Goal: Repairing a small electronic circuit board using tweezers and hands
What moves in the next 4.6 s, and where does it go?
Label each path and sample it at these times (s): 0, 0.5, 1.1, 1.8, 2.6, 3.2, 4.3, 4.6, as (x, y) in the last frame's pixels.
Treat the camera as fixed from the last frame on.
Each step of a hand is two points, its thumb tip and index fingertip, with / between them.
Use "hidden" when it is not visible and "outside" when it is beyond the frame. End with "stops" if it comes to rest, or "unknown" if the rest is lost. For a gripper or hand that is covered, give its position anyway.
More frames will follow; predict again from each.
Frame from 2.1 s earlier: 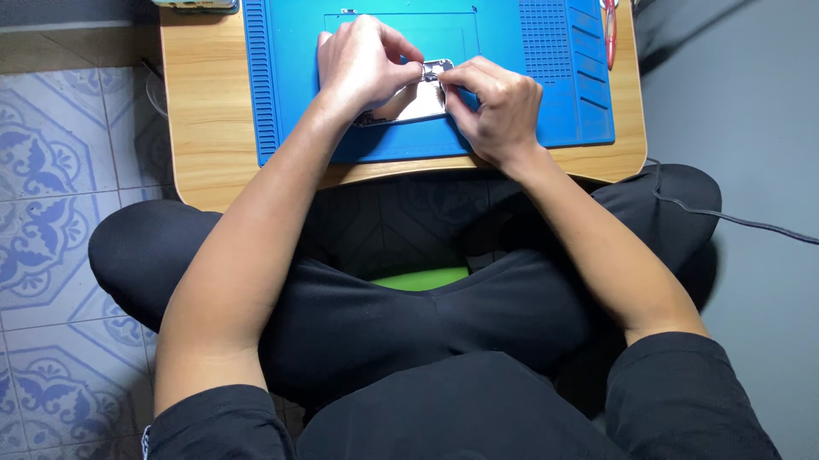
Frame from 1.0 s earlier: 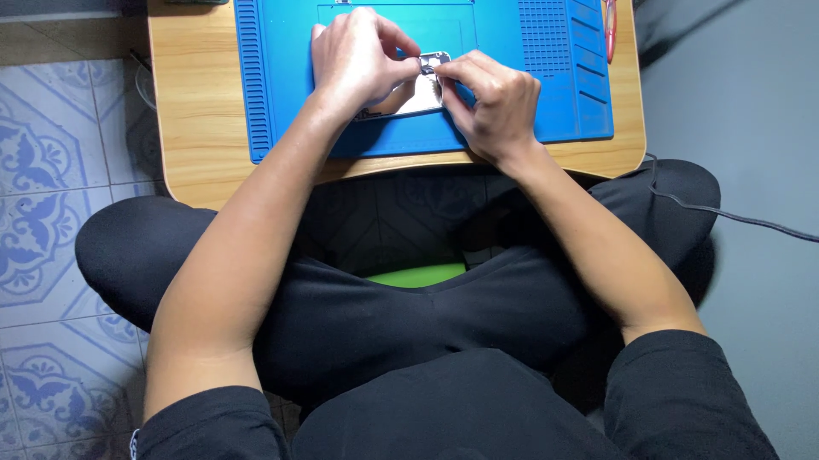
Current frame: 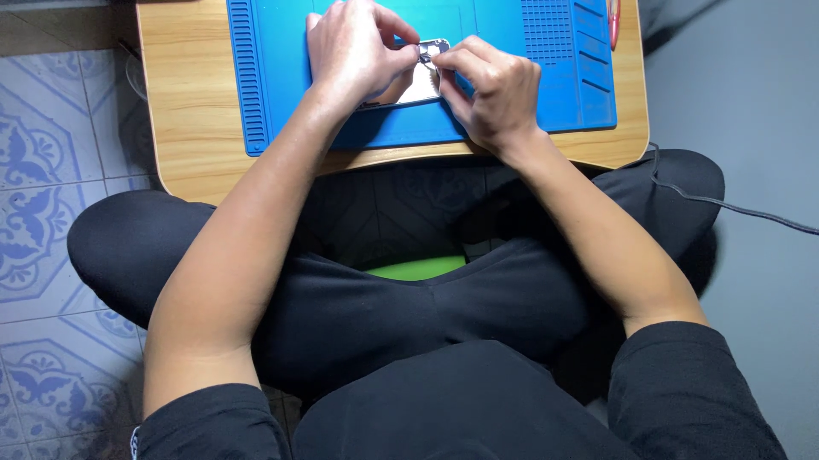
metal tweezers: hidden hidden hidden hidden hidden hidden (484, 24) (472, 47)
right hand: (439, 65)/(437, 64) (440, 66)/(436, 61) (438, 66)/(436, 61) (439, 66)/(436, 63) (440, 68)/(436, 63) (439, 69)/(435, 65) (494, 49)/(459, 18) (472, 30)/outside

